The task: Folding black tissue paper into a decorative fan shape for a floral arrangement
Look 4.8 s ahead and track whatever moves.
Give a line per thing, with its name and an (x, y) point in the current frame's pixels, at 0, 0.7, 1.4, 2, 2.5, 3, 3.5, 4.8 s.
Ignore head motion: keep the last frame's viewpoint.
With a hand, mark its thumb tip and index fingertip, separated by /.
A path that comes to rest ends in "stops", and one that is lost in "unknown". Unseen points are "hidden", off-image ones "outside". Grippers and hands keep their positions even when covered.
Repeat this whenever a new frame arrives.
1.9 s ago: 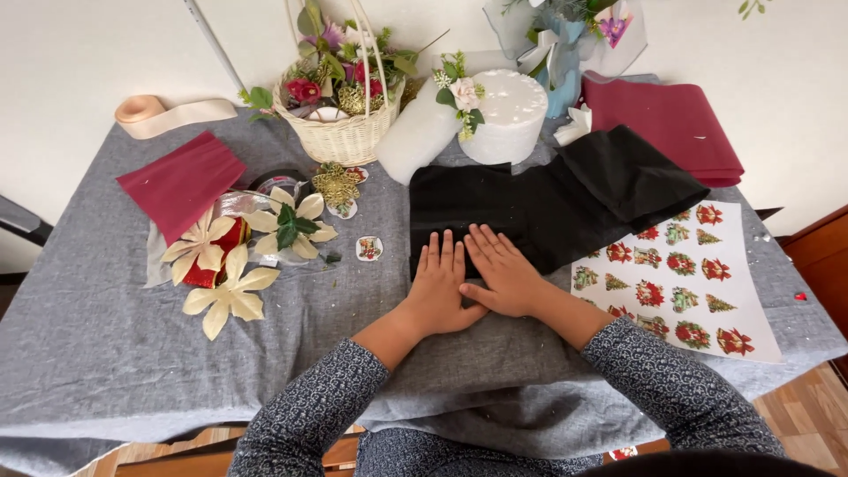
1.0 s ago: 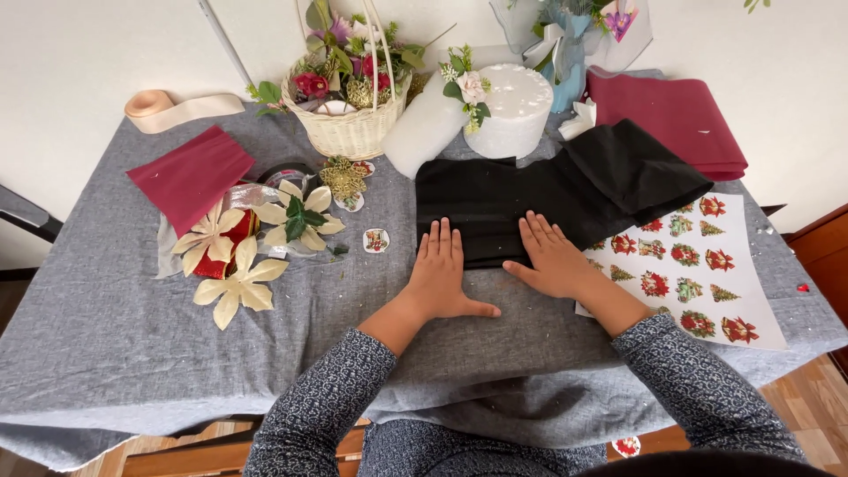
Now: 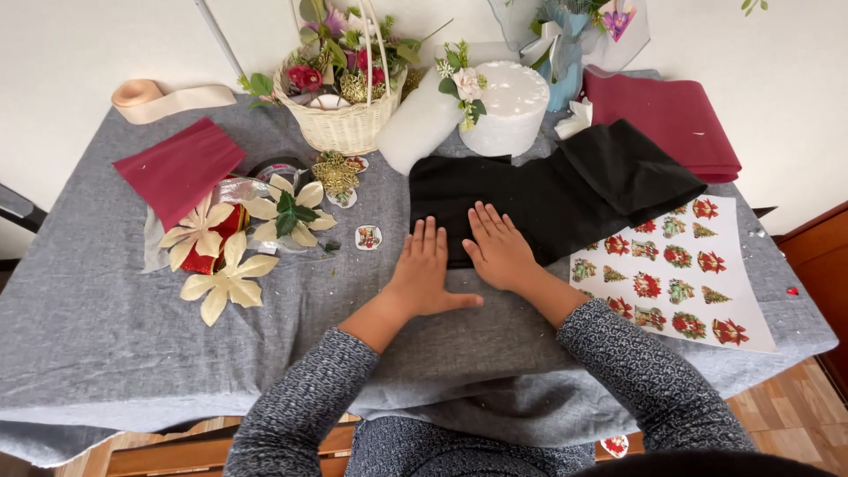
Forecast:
small black tissue paper sheet: (468, 212) (466, 211) (467, 212) (467, 210) (480, 212) (479, 237) (467, 258) (470, 256)
left hand: (481, 310)/(440, 233) (528, 269)/(494, 204) (446, 249)/(445, 222) (447, 269)/(458, 239) (440, 241)/(445, 224) (418, 212)/(421, 204) (423, 211)/(418, 207) (447, 220)/(442, 202)
right hand: (464, 243)/(470, 214) (467, 260)/(467, 221) (486, 244)/(484, 216) (503, 269)/(482, 242) (509, 231)/(503, 209) (515, 207)/(504, 197) (511, 213)/(504, 189) (495, 221)/(505, 211)

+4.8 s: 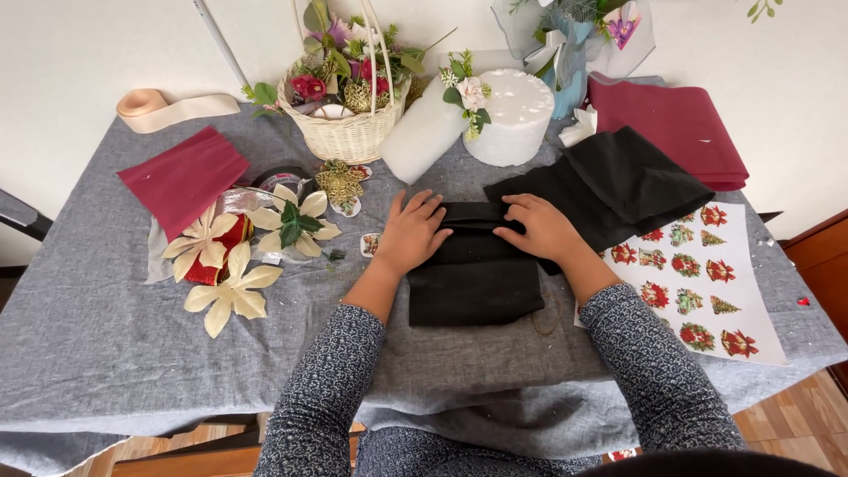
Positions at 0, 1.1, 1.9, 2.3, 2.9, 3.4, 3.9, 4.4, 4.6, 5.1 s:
left hand: (449, 228)/(444, 211) (450, 227)/(447, 206) (469, 234)/(475, 189) (495, 235)/(480, 198) (487, 242)/(463, 200) (487, 250)/(461, 205) (485, 254)/(446, 205) (445, 217)/(438, 205) (436, 210)/(436, 206) (435, 223)/(428, 195)
right hand: (498, 229)/(508, 219) (487, 228)/(476, 211) (473, 224)/(471, 216) (478, 238)/(469, 213) (480, 240)/(499, 201) (419, 231)/(423, 187) (453, 227)/(456, 200) (496, 219)/(489, 208) (500, 215)/(498, 216) (502, 217)/(502, 199)

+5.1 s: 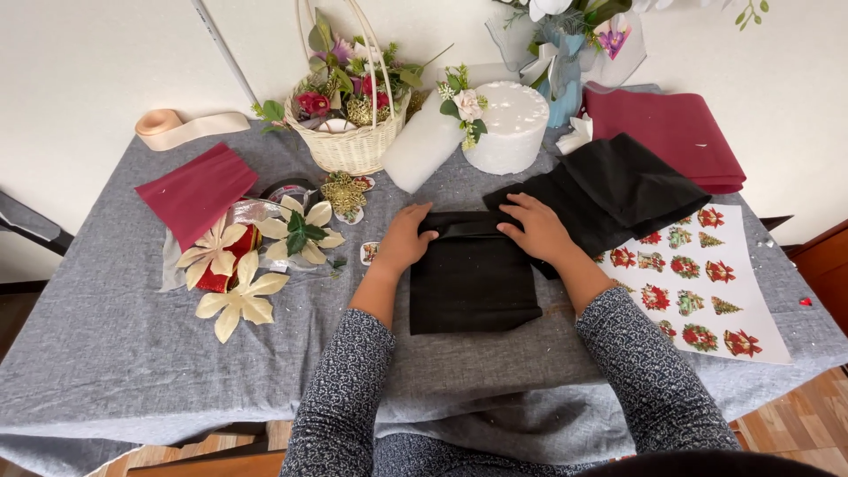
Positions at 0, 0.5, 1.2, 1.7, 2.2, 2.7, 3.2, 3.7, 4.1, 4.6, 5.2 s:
small black tissue paper sheet: (473, 272) (469, 273) (470, 274) (472, 273) (472, 274) (471, 272) (469, 273) (469, 274) (469, 277) (460, 168) (462, 211)
left hand: (435, 232)/(428, 205) (428, 231)/(424, 223) (466, 252)/(460, 209) (477, 248)/(472, 213) (468, 237)/(474, 227) (475, 249)/(472, 228) (467, 245)/(463, 211) (473, 256)/(464, 219) (448, 232)/(449, 230) (447, 180)/(450, 177) (448, 252)/(454, 238)
right hand: (500, 225)/(501, 208) (506, 231)/(494, 203) (484, 251)/(481, 231) (481, 245)/(481, 221) (483, 232)/(479, 224) (480, 257)/(489, 229) (491, 236)/(481, 220) (493, 247)/(481, 225) (484, 233)/(478, 226) (491, 176)/(493, 172) (500, 246)/(484, 231)

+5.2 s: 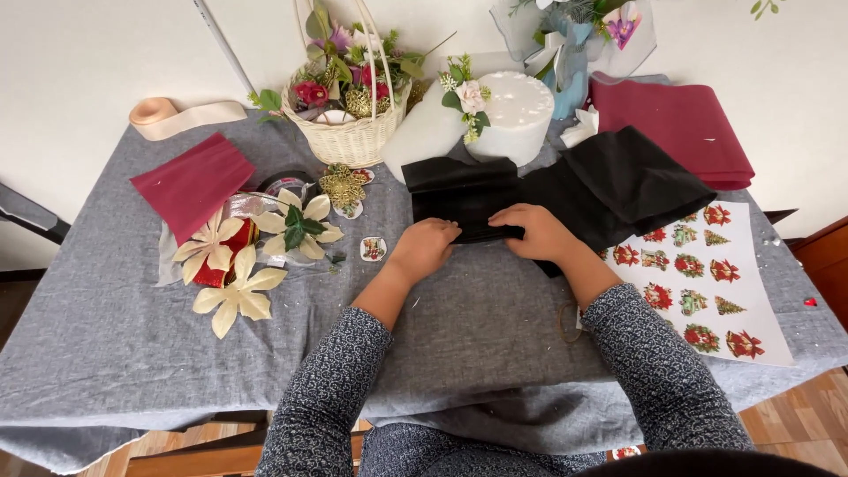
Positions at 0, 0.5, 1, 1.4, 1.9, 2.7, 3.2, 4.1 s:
left hand: (452, 244)/(458, 230) (467, 249)/(462, 230) (466, 248)/(462, 229) (465, 246)/(467, 229) (460, 235)/(457, 224) (451, 232)/(454, 224) (453, 242)/(459, 247) (467, 234)/(460, 238)
right hand: (505, 239)/(489, 223) (489, 251)/(486, 228) (491, 249)/(487, 227) (499, 246)/(484, 225) (500, 228)/(489, 217) (506, 230)/(494, 229) (505, 236)/(500, 239) (500, 231)/(493, 230)

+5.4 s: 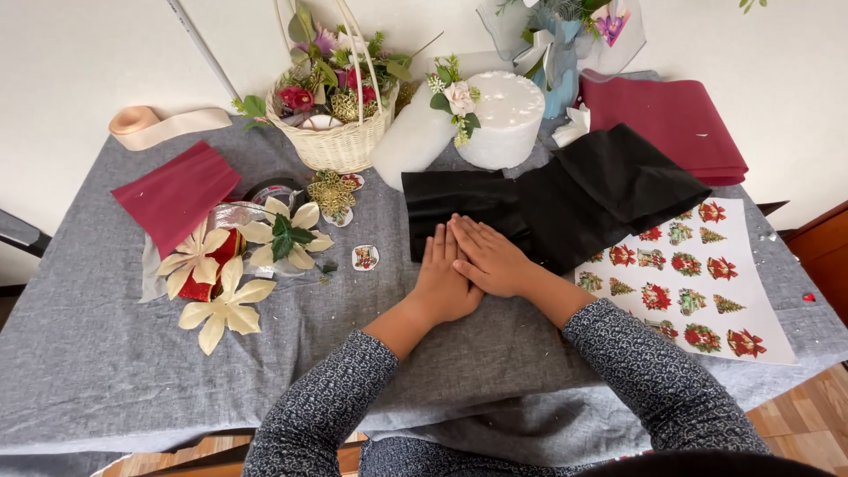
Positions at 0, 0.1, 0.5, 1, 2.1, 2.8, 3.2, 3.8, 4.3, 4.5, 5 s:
small black tissue paper sheet: (464, 216) (464, 216) (466, 214) (467, 215) (464, 217) (463, 206) (473, 245) (463, 268) (483, 255) stops
left hand: (486, 280)/(464, 233) (483, 286)/(457, 234) (485, 293)/(453, 229) (482, 299)/(456, 227) (483, 295)/(442, 230) (445, 255)/(448, 217) (436, 238)/(433, 209) (423, 226)/(416, 210) (442, 232)/(436, 207) (444, 226)/(435, 199) (443, 236)/(442, 207)
right hand: (453, 266)/(449, 224) (454, 269)/(455, 225) (474, 247)/(482, 208) (475, 244)/(492, 205) (457, 268)/(442, 231) (500, 238)/(475, 212) (499, 224)/(491, 204) (496, 242)/(491, 208) (499, 233)/(499, 202) (494, 225)/(493, 196) (502, 227)/(501, 212)

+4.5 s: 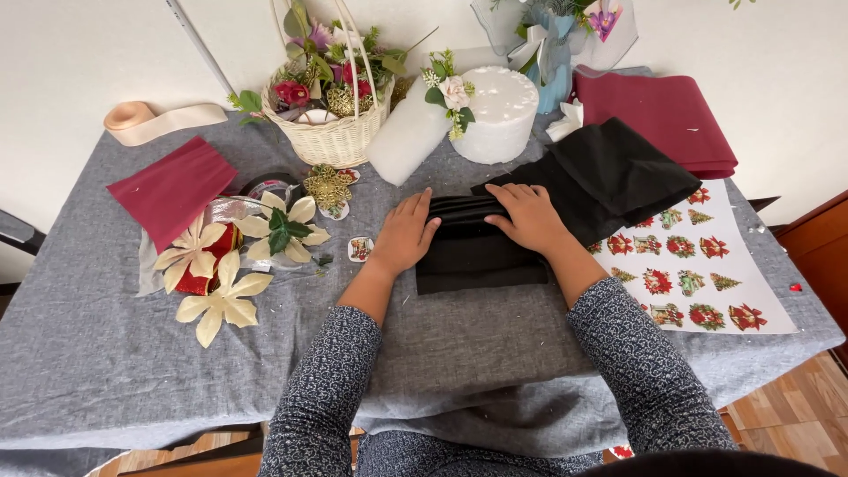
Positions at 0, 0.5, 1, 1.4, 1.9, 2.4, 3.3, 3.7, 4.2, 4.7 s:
left hand: (439, 216)/(430, 190) (438, 226)/(437, 198) (442, 236)/(437, 199) (446, 234)/(445, 214) (429, 226)/(440, 202) (446, 235)/(448, 210) (455, 241)/(450, 223) (448, 231)/(444, 210) stops
right hand: (488, 216)/(488, 187) (496, 218)/(496, 203) (496, 221)/(490, 208) (495, 234)/(485, 211) (495, 227)/(472, 202) (489, 230)/(487, 223) (474, 229)/(480, 228) (476, 230)/(479, 223) (478, 228)/(471, 210) (462, 233)/(453, 214)

